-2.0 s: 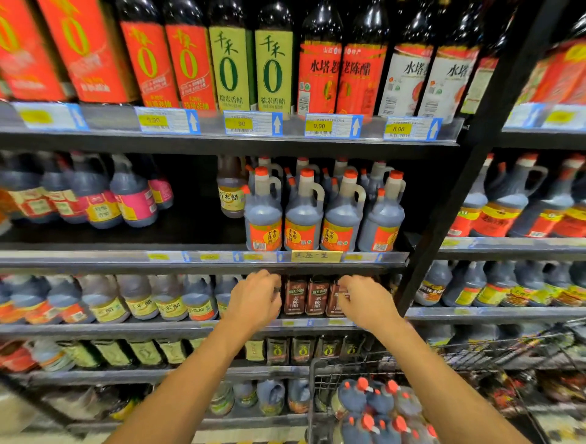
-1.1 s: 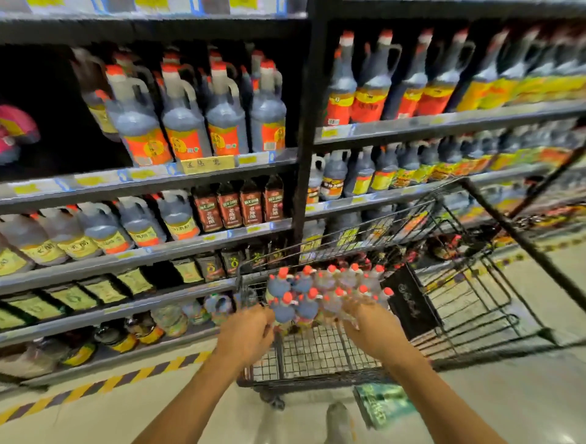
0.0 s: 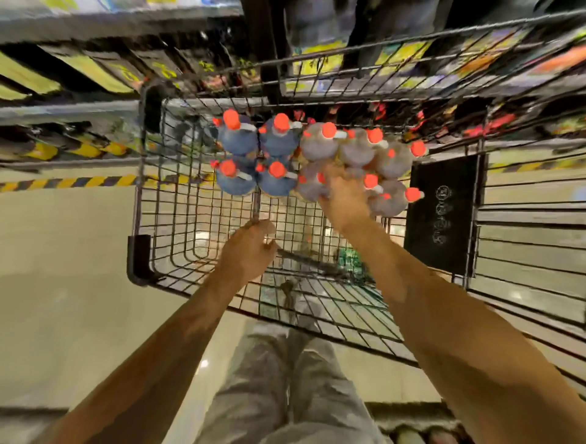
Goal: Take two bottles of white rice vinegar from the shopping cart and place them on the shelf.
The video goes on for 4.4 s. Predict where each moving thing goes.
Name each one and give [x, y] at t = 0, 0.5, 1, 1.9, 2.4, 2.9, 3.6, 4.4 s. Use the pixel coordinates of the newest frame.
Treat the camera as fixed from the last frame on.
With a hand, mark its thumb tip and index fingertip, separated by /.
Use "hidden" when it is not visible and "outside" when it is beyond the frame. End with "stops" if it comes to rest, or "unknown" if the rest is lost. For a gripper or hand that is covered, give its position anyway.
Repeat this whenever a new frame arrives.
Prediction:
white rice vinegar jug with yellow label: [316, 181] [310, 220] [291, 236] [279, 234] [252, 239] outside hidden hidden
white rice vinegar jug with yellow label: [361, 183] [361, 183] [361, 183] [344, 184] [339, 204] [221, 188] hidden hidden
left hand: [274, 244]/[274, 234] [310, 254]/[281, 209] [306, 259]/[291, 225] [293, 252]/[279, 226] [278, 254]/[263, 229] [78, 261]/[90, 229] unknown
right hand: [325, 195]/[328, 175] [325, 191]/[326, 183] [328, 216]/[333, 211] [319, 186]/[351, 183] [327, 205]/[340, 190] [182, 176]/[191, 144] unknown

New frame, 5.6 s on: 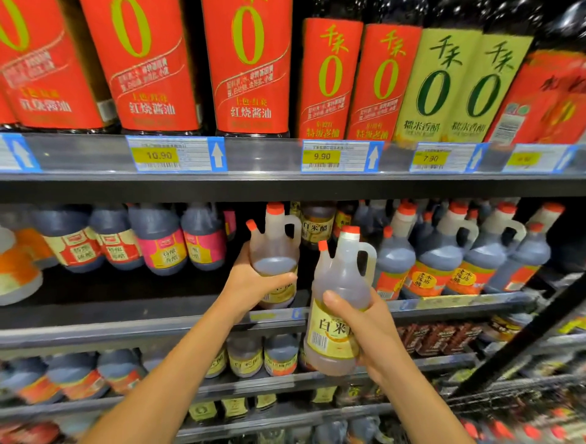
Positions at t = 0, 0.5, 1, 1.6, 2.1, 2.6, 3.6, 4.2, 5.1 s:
white rice vinegar jug with yellow label: [274, 261] [286, 247] [321, 234] [333, 228] [330, 232] stops
white rice vinegar jug with yellow label: [338, 307] [330, 300] [354, 309] [360, 308] [329, 270] [285, 254] [288, 244] [287, 239] [293, 243]
left hand: [294, 275]/[267, 243] [306, 263]/[283, 233] [332, 248]/[308, 218] [352, 231]/[308, 213] [271, 292]/[258, 295] [274, 328]/[249, 311] [274, 326]/[249, 312] [275, 325]/[250, 313] [353, 361]/[349, 347]
right hand: [325, 301]/[331, 281] [318, 302]/[326, 277] [337, 312]/[344, 290] [341, 315]/[348, 293] [304, 307]/[329, 252] [267, 268]/[288, 241] [279, 267]/[309, 271] [288, 257]/[311, 269] [404, 377]/[406, 362]

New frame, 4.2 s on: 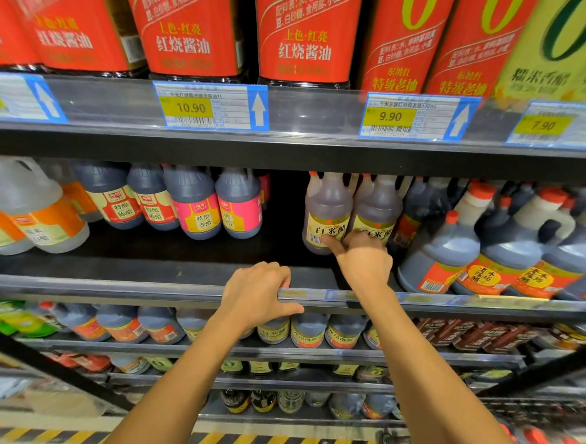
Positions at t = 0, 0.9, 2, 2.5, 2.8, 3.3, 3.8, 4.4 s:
left hand: [306, 305]/[281, 288] [391, 357]/[387, 341] outside outside outside outside outside outside
right hand: [325, 233]/[349, 248] [449, 384]/[452, 366] outside outside outside outside outside outside

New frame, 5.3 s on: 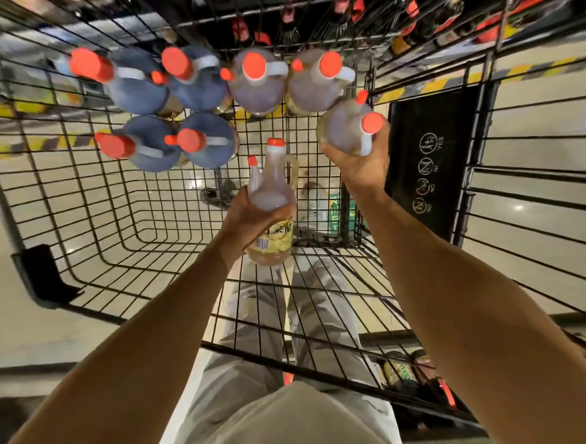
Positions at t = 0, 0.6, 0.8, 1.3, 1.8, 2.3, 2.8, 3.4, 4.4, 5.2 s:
white rice vinegar jug with yellow label: [271, 209] [230, 241] [156, 276] outside hidden hidden hidden hidden hidden hidden
white rice vinegar jug with yellow label: [349, 127] [357, 190] [333, 189] hidden hidden hidden hidden hidden hidden hidden
left hand: [293, 213]/[281, 193] [262, 248]/[248, 212] [169, 291]/[172, 241] unknown
right hand: [318, 147]/[364, 119] [346, 222]/[349, 182] [332, 221]/[327, 155] unknown

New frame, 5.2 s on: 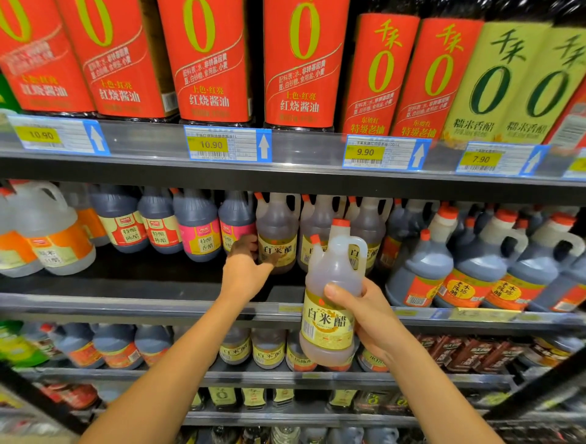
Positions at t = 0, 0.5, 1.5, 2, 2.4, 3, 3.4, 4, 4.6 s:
white rice vinegar jug with yellow label: [331, 297] [350, 268] [366, 260] stops
left hand: [279, 255]/[262, 247] [294, 330]/[271, 310] [294, 326]/[272, 309] [291, 328]/[271, 311] [291, 329]/[271, 310] [295, 322]/[293, 305] outside outside outside
right hand: [325, 291]/[324, 272] [334, 291]/[356, 240] [347, 270]/[372, 255] [351, 286]/[385, 269] [358, 288]/[388, 270] [378, 332]/[387, 310] outside unknown

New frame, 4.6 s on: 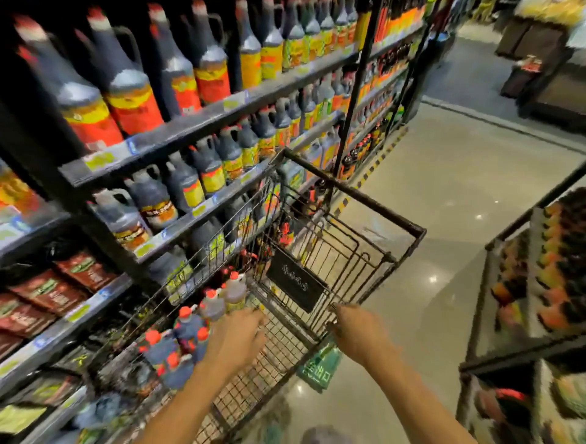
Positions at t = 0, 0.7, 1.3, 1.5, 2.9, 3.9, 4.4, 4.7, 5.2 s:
white rice vinegar jug with yellow label: [234, 289] [234, 289] [233, 289] [235, 292] [241, 366] outside outside hidden hidden
white rice vinegar jug with yellow label: [212, 306] [212, 306] [212, 306] [212, 306] [217, 306] [181, 341] outside hidden hidden
left hand: [261, 327]/[261, 331] [241, 327]/[241, 333] [251, 328]/[249, 329] [260, 331]/[253, 331] [241, 345]/[230, 353] [144, 424]/[118, 443] unknown
right hand: [331, 326]/[330, 314] [260, 294]/[257, 288] [234, 286]/[231, 281] [237, 285]/[234, 283] [217, 323]/[218, 302] [161, 341]/[149, 334] outside unknown

